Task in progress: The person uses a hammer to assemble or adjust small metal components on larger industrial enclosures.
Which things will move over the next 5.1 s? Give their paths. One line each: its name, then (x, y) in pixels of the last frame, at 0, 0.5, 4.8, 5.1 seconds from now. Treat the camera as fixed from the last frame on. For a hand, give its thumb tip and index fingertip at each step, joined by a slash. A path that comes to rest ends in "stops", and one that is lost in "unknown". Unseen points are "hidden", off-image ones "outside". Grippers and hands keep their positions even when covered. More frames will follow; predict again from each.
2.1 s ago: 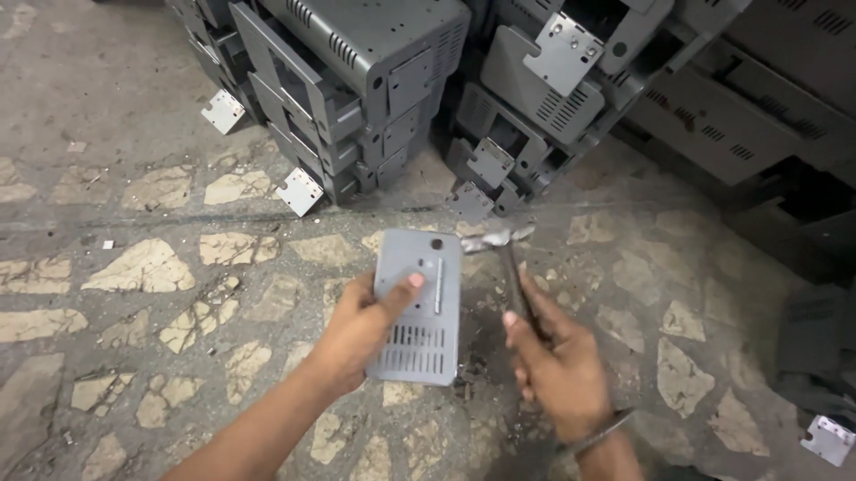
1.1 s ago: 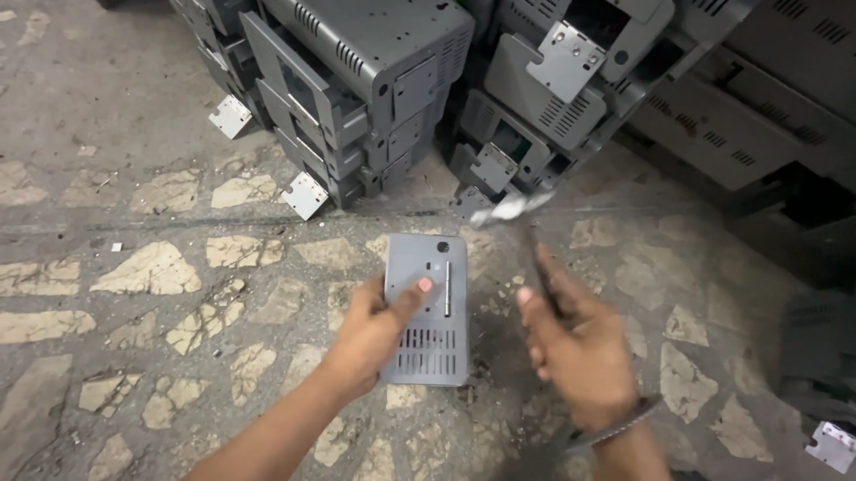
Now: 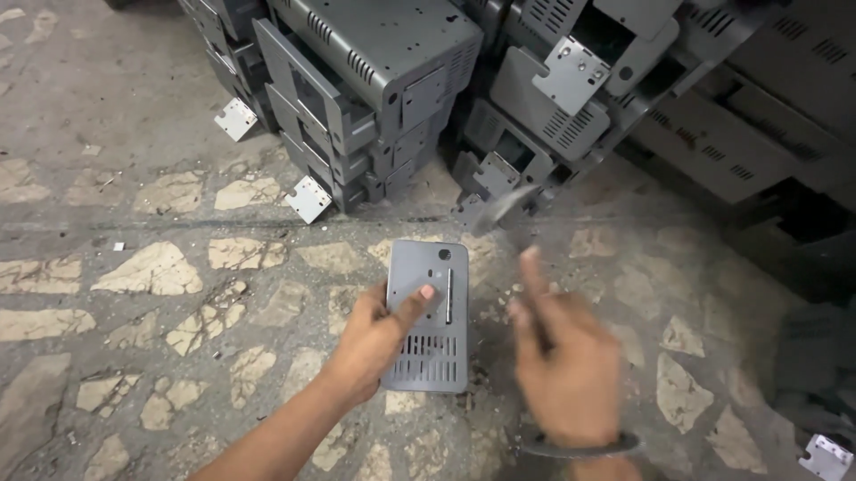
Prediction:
hammer: (519, 240) (520, 280) (514, 360) (514, 360)
gray vented metal enclosure: (428, 315) (431, 318) (344, 66) (344, 66)
left hand: (427, 288)/(427, 290) (431, 294)/(423, 293) (413, 267)/(400, 260) (386, 225)/(402, 243)
right hand: (528, 303)/(546, 247) (533, 327)/(555, 287) unknown

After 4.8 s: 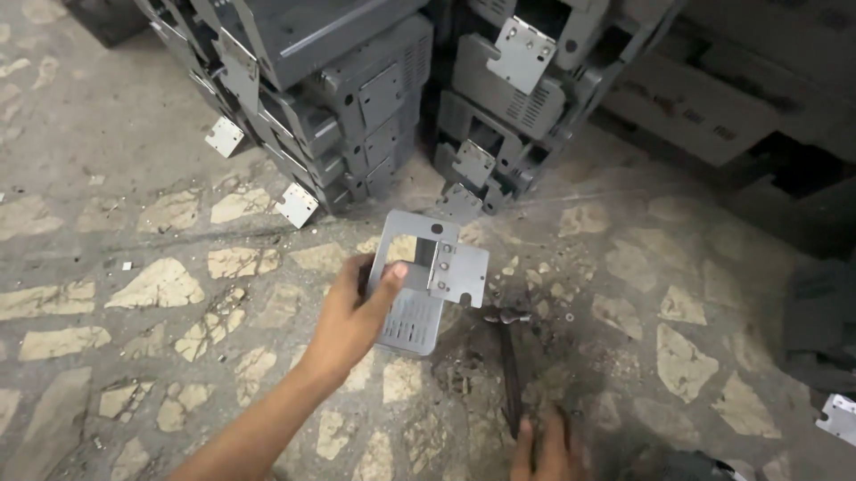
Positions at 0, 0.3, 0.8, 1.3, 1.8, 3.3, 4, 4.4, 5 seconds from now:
hammer: (508, 354) (508, 354) (507, 356) (536, 375) (483, 367) (517, 369) (502, 340) (508, 326) (525, 230)
gray vented metal enclosure: (413, 283) (403, 280) (418, 288) (390, 279) (386, 280) (390, 271) (390, 268) (399, 272) (438, 295)
left hand: (394, 269)/(385, 262) (361, 229)/(386, 245) (391, 249)/(388, 269) (363, 256)/(366, 272) (359, 257)/(362, 272) (363, 252)/(361, 274) (361, 251)/(359, 270) (373, 252)/(370, 271) (425, 261)/(409, 276)

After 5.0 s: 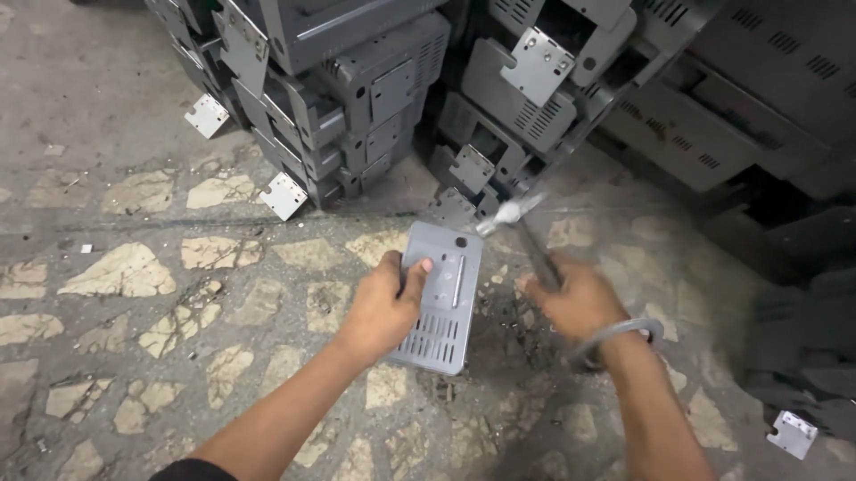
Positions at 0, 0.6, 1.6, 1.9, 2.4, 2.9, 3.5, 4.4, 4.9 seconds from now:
hammer: (527, 238) (563, 254) (514, 340) (465, 346) (528, 337) (587, 322) (518, 311) (564, 336) (484, 323)
gray vented metal enclosure: (436, 298) (435, 295) (415, 347) (380, 281) (383, 272) (379, 270) stops
left hand: (425, 263)/(406, 277) (422, 260)/(403, 274) (406, 255)/(431, 272) (327, 232)/(392, 241) (381, 263)/(383, 263) stops
right hand: (545, 260)/(558, 270) (521, 283)/(532, 296) (483, 383)/(492, 384) (447, 392)/(453, 396) (492, 366)/(493, 376) (530, 338)/(531, 351) (506, 349)/(514, 354) (504, 341)/(513, 350) (463, 350)/(472, 358)

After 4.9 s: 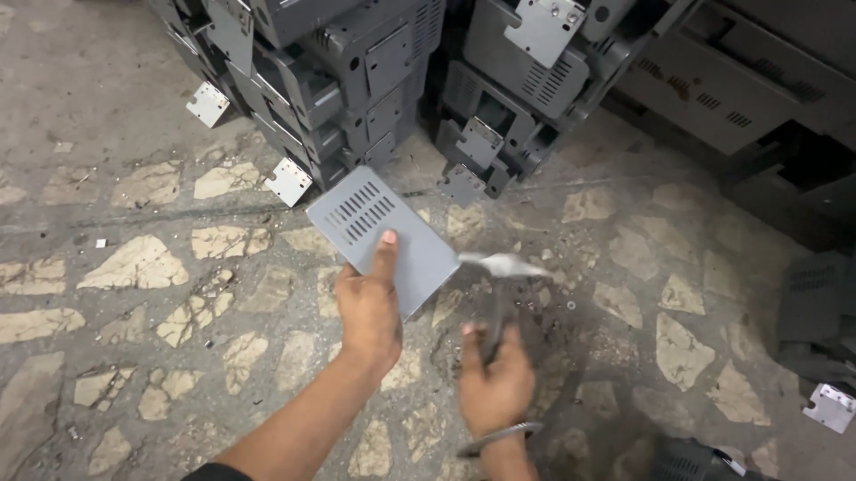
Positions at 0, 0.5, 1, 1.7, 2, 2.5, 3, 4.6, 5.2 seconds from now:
hammer: (500, 298) (521, 259) (561, 231) (556, 194) (603, 190) (529, 218) (599, 110) hidden hidden
gray vented metal enclosure: (384, 242) (390, 241) (440, 263) (442, 262) (442, 261) (436, 256) (442, 258) outside outside
left hand: (382, 237)/(389, 239) (389, 235)/(395, 236) (435, 259)/(427, 253) (436, 257)/(432, 252) (437, 255)/(429, 252) (432, 253)/(431, 250) (436, 254)/(433, 252) outside (238, 142)/(264, 149)
right hand: (478, 326)/(488, 333) (516, 290)/(528, 296) (540, 269)/(545, 272) (551, 229)/(561, 237) (557, 227)/(574, 226) (521, 257)/(536, 250) (577, 158)/(599, 157) (474, 86)/(468, 95) outside

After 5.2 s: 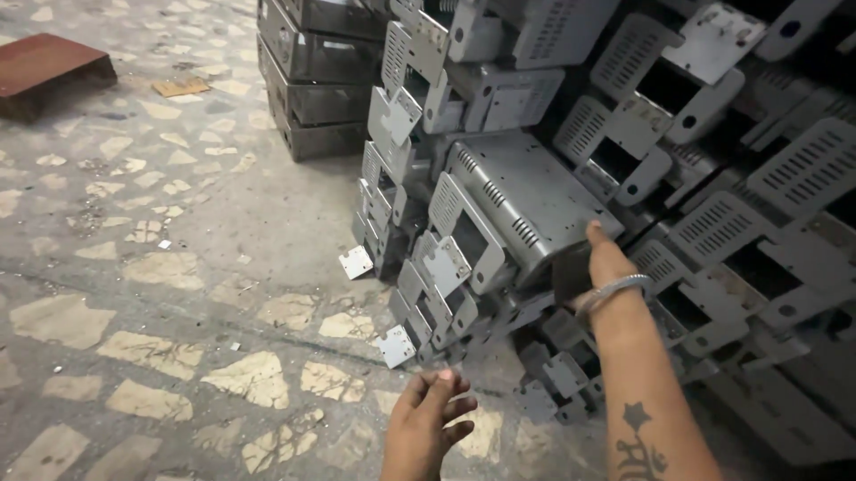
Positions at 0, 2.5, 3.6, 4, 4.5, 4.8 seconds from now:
gray vented metal enclosure: (522, 207) (515, 297) stops
left hand: (445, 376)/(451, 379) outside outside outside outside outside
right hand: (594, 220)/(583, 248) outside outside outside outside outside

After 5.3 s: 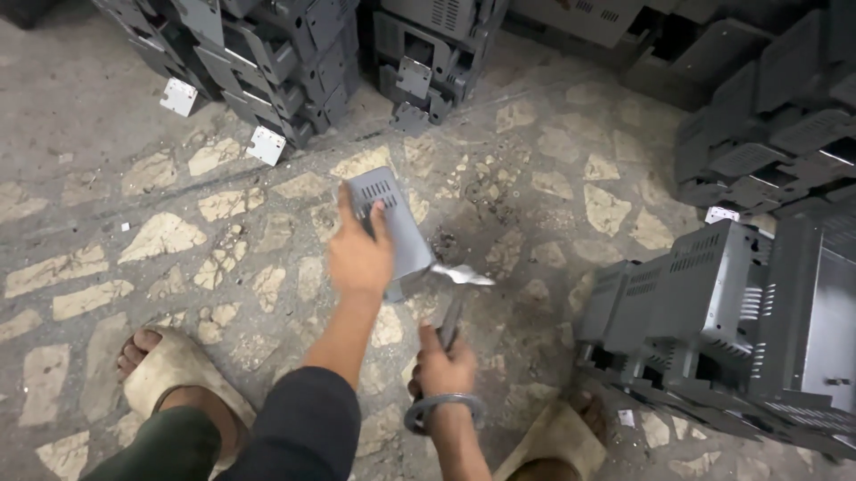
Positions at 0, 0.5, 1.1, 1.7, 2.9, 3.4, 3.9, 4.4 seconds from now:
hammer: (455, 305) (486, 296) (517, 283) (485, 316) (482, 94) (423, 110) (447, 59) (419, 124)
gray vented metal enclosure: (392, 224) (385, 231) (386, 227) (379, 230) (380, 209) stops
left hand: (376, 210)/(336, 188) (374, 209)/(334, 188) (372, 210)/(334, 188) (367, 208)/(334, 187) (363, 192)/(331, 174) stops
right hand: (439, 318)/(439, 344) (458, 310)/(464, 336) (474, 295)/(476, 314) (452, 309)/(444, 342) (491, 126)/(512, 120) (448, 138)/(455, 124) (443, 107)/(460, 99) (436, 159)/(447, 144)

